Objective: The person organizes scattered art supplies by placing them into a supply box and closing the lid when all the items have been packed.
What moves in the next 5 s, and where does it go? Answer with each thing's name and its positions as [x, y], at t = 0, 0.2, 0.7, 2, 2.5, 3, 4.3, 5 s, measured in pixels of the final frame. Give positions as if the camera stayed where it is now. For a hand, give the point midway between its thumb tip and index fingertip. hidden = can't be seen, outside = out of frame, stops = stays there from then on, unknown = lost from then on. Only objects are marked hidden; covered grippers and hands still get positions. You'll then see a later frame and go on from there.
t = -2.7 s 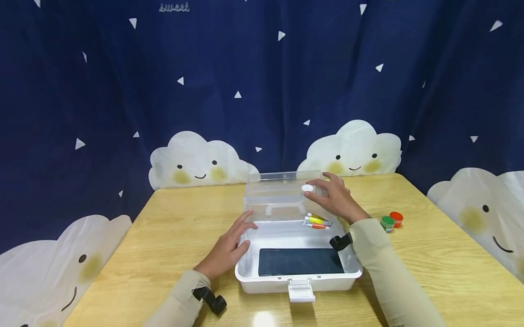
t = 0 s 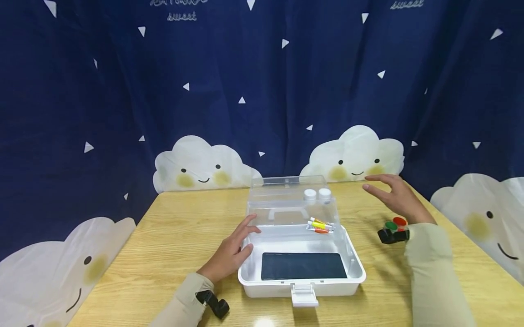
right hand: [366, 182] [370, 183] [378, 186] [389, 209] [386, 218] [385, 225] [386, 228] [379, 219]

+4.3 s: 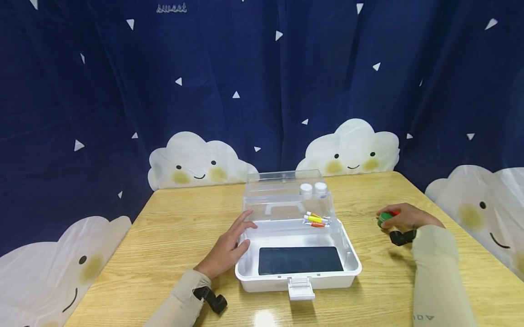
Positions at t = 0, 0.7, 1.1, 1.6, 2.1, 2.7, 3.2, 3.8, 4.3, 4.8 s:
small paint jar with green lid: [385, 220] [380, 214] [374, 206] [366, 197] [356, 188] [345, 181] [333, 178] [316, 177] [304, 181] [295, 187]
right hand: [381, 221] [375, 213] [369, 205] [362, 196] [353, 189] [342, 182] [331, 178] [314, 178] [301, 183] [292, 189]

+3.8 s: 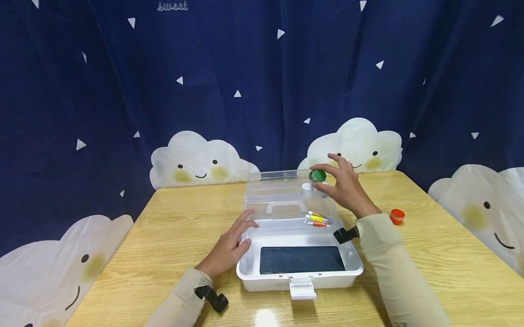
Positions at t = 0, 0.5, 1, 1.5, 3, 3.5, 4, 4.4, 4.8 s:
small paint jar with green lid: [318, 176] [305, 181] [296, 187] [296, 188] hidden [296, 191] stops
right hand: [315, 178] [303, 183] [294, 188] [293, 189] unknown

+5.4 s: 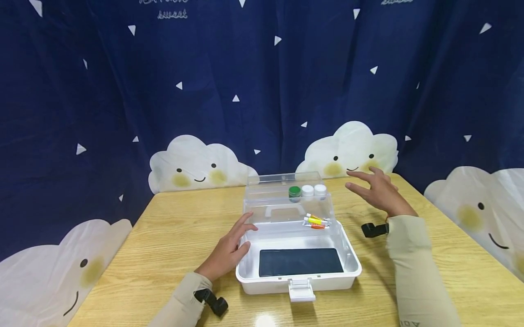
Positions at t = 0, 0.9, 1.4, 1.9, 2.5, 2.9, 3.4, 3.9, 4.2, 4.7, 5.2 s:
small paint jar with red lid: [393, 218] [393, 218] [393, 218] [393, 218] [393, 218] [393, 218] [394, 218] [393, 218] [393, 217] [386, 214] [381, 207]
right hand: [349, 179] [375, 185] [384, 193] [388, 204] [389, 210] [391, 213] [392, 215] [391, 217] [391, 217] [384, 211] [378, 205]

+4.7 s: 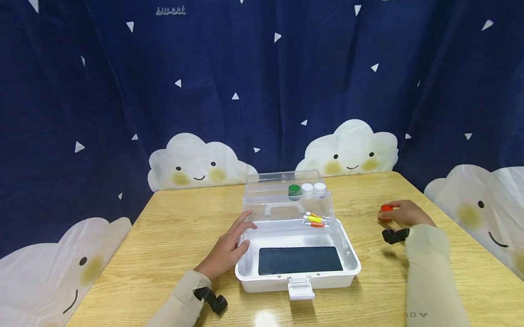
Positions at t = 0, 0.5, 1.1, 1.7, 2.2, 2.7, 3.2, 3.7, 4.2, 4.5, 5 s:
small paint jar with red lid: [386, 213] [381, 206] [373, 195] [366, 186] [358, 179] [350, 175] [343, 170] [325, 171] [309, 176] [303, 174] [293, 176]
right hand: [384, 210] [378, 203] [370, 194] [362, 186] [355, 180] [348, 174] [341, 169] [323, 169] [306, 176] [301, 175] [291, 177]

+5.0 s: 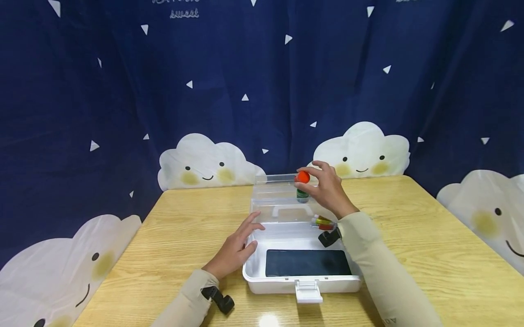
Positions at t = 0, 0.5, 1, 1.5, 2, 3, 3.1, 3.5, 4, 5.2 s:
small paint jar with red lid: [302, 178] [294, 185] [290, 190] [289, 191] [288, 192] stops
left hand: [262, 235] [262, 236] [263, 235] [263, 235] [262, 235] [262, 235] [262, 235] [263, 235] [258, 220] [244, 199]
right hand: [299, 179] [291, 186] [288, 190] [286, 192] [286, 191] [285, 191] [285, 191] [285, 190] [293, 183] [346, 173]

